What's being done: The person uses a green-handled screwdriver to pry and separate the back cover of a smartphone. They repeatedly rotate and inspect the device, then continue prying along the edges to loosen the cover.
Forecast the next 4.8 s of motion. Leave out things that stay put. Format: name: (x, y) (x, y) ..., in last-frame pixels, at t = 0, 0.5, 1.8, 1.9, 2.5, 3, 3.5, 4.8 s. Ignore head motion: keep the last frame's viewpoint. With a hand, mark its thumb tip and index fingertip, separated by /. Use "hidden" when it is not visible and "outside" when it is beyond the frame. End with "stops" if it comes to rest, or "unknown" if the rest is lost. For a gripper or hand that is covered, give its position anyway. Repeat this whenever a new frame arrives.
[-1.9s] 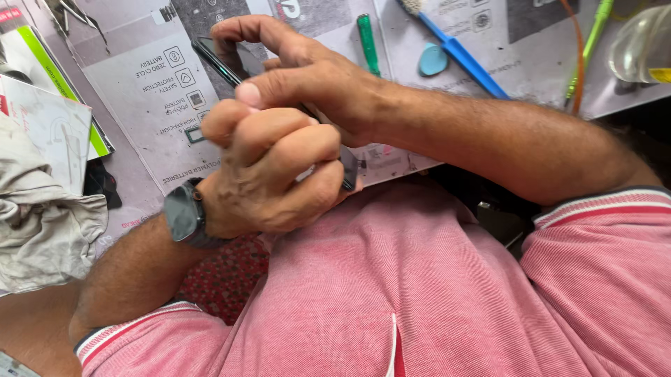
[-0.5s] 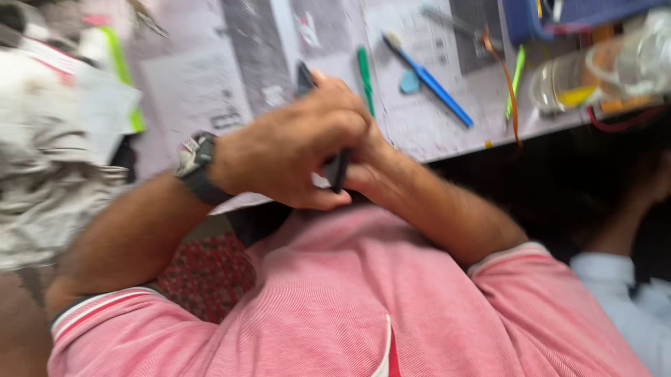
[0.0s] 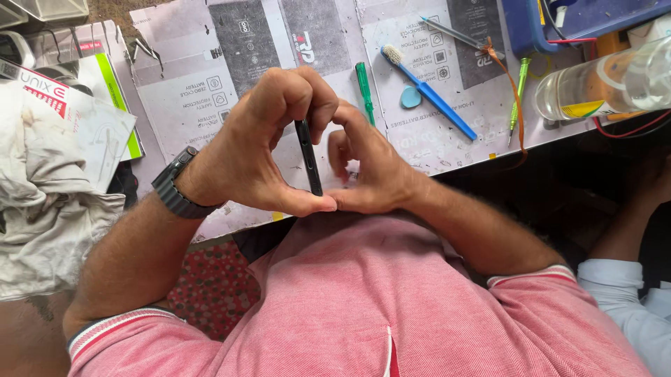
black smartphone: (308, 157) (315, 153) (345, 159) (341, 151) (331, 167) (327, 166) (322, 164) (331, 162)
green-handled screwdriver: (367, 99) (367, 99) (367, 99) (367, 99) (367, 99) (367, 99) (367, 99) (435, 111)
left hand: (334, 202)/(303, 119) (339, 208)/(312, 113) (370, 206)/(349, 130) (366, 199)/(344, 125) (359, 219)/(334, 146) (350, 227)/(319, 159) (344, 223)/(319, 150) (345, 230)/(332, 169)
right hand: (326, 195)/(325, 122) (315, 181)/(304, 115) (337, 183)/(326, 110) (338, 183)/(331, 121) (435, 90)/(442, 73) (481, 51)/(485, 32) (391, 91)/(400, 58) (443, 108)/(443, 82)

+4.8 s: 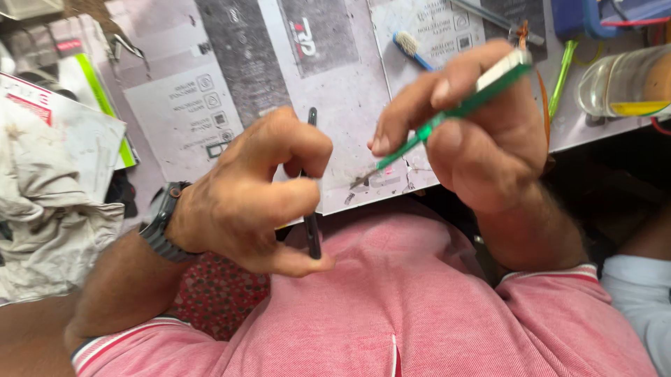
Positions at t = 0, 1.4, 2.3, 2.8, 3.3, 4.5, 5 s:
black smartphone: (311, 188) (300, 176) (301, 178) (303, 178) (307, 180) (298, 169) (293, 176)
green-handled screwdriver: (440, 120) (400, 146) (392, 154) (392, 158) (425, 180) (366, 176) (367, 192)
left hand: (329, 264)/(310, 204) (295, 247)/(286, 254) (286, 247)/(274, 245) (294, 253)/(293, 253) (273, 237)/(299, 232) (296, 143)/(291, 125) (299, 155)/(283, 131)
right hand: (447, 134)/(450, 96) (384, 171)/(370, 136) (373, 179)/(361, 142) (374, 195)/(355, 152) (406, 193)/(380, 165) (337, 185)/(344, 159) (340, 194)/(349, 169)

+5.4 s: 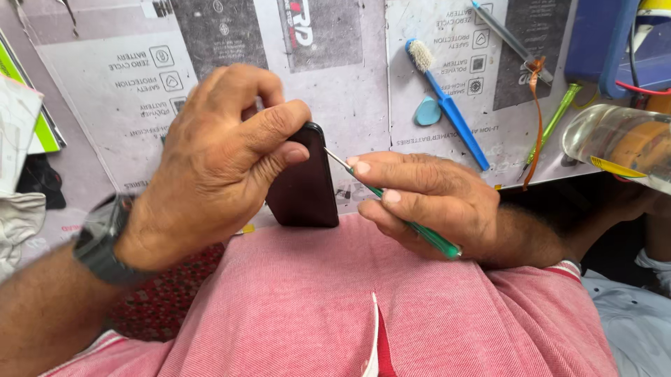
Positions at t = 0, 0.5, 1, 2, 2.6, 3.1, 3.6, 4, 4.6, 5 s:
black smartphone: (304, 181) (303, 170) (313, 169) (306, 175) (301, 173) (303, 176) (300, 176) (300, 176) (298, 179) (295, 182)
green-handled screwdriver: (398, 209) (386, 196) (381, 208) (367, 216) (387, 188) (391, 183) (384, 186) (380, 197) (354, 214) (383, 195)
left hand: (308, 154)/(304, 122) (325, 168)/(301, 112) (328, 155)/(305, 110) (319, 159)/(308, 115) (319, 156)/(302, 116) (313, 155)/(303, 120) (305, 157)/(297, 121) (302, 157)/(294, 128) (313, 157)/(297, 127) (299, 161)/(293, 128)
right hand: (363, 210)/(383, 190) (354, 206)/(379, 181) (344, 205)/(366, 186) (331, 192)/(358, 181) (363, 185)/(372, 167) (368, 181)/(371, 159) (358, 180)/(370, 159) (353, 194)/(363, 164) (316, 194)/(343, 182) (356, 187)/(360, 169)

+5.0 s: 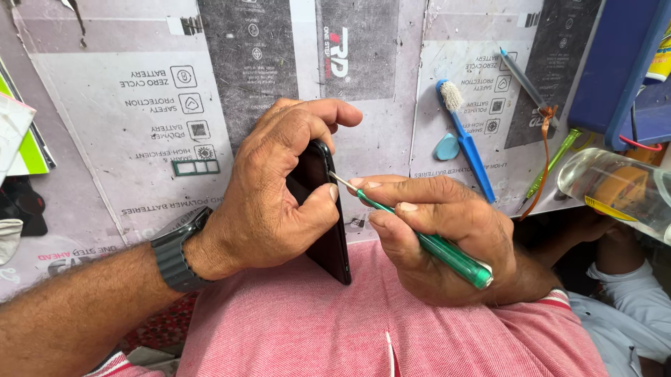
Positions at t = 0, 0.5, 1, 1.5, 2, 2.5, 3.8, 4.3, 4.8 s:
green-handled screwdriver: (414, 232) (388, 251) (372, 254) (400, 237) (410, 221) (388, 254) (390, 255) (406, 235) (422, 220)
left hand: (322, 187)/(325, 156) (328, 189)/(326, 159) (333, 187)/(326, 157) (332, 187)/(326, 152) (329, 186)/(326, 152) (331, 189)/(325, 156) (331, 181)/(327, 152) stops
right hand: (383, 221)/(391, 204) (356, 236)/(394, 229) (336, 235)/(367, 225) (366, 221)/(396, 207) (383, 215)/(389, 197) (353, 224)/(388, 221) (344, 223)/(382, 225) (353, 207)/(395, 204) (379, 207)/(408, 202)

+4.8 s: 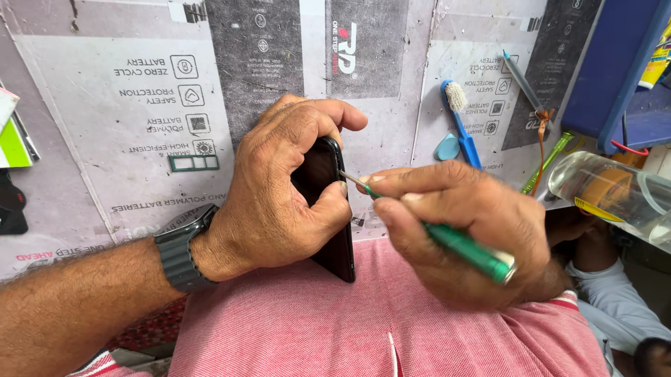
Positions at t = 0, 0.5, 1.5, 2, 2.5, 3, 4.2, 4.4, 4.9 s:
black smartphone: (326, 207) (327, 209) (323, 213) (323, 218) (325, 222) (324, 216) (321, 210) stops
green-handled screwdriver: (425, 223) (428, 222) (404, 250) (405, 261) (401, 267) (399, 273) (407, 283) (410, 284) (408, 303)
left hand: (334, 183)/(326, 152) (332, 187)/(327, 155) (321, 185)/(321, 154) (320, 192)/(319, 163) (317, 178)/(320, 170) (318, 168)/(318, 163) (316, 163)/(318, 155) (317, 165)/(318, 156) (311, 161)/(325, 148)
right hand: (381, 210)/(410, 205) (396, 210)/(397, 203) (378, 230)/(402, 217) (365, 236)/(409, 237) (363, 240)/(402, 243) (364, 241)/(404, 256) (371, 256)/(409, 261) (378, 266)/(410, 268) (364, 282)/(404, 280)

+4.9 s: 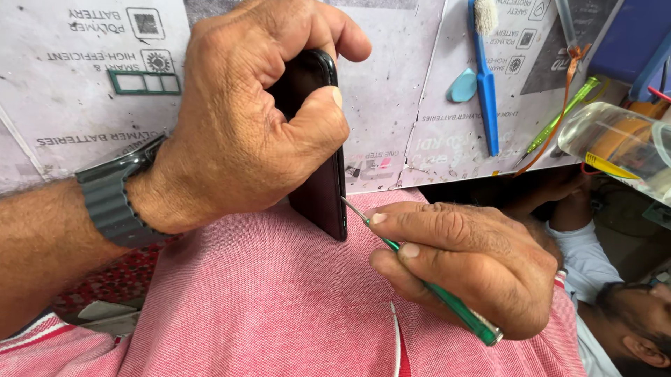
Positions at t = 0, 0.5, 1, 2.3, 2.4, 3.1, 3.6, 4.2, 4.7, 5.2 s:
black smartphone: (317, 152) (317, 145) (320, 137) (329, 129) (328, 130) (324, 133) (324, 142) (365, 169) (378, 159) (374, 125)
green-handled screwdriver: (419, 272) (414, 272) (433, 270) (443, 278) (443, 283) (446, 276) (436, 256) (466, 275) (482, 184) (496, 97)
left hand: (309, 92)/(329, 74) (305, 93)/(321, 76) (342, 136)/(335, 73) (344, 140)/(340, 57) (344, 143)/(341, 60) (350, 154)/(348, 65) (350, 142)/(329, 51) (384, 143)/(340, 78) (341, 91)/(372, 47) (345, 54)/(374, 21)
right hand: (366, 247)/(419, 246) (366, 248)/(413, 245) (371, 240)/(424, 237) (384, 248)/(432, 242) (380, 251)/(429, 246) (384, 251)/(433, 247) (389, 235)/(433, 228) (434, 262)/(473, 267) (449, 166)/(490, 153) (419, 148)/(454, 113)

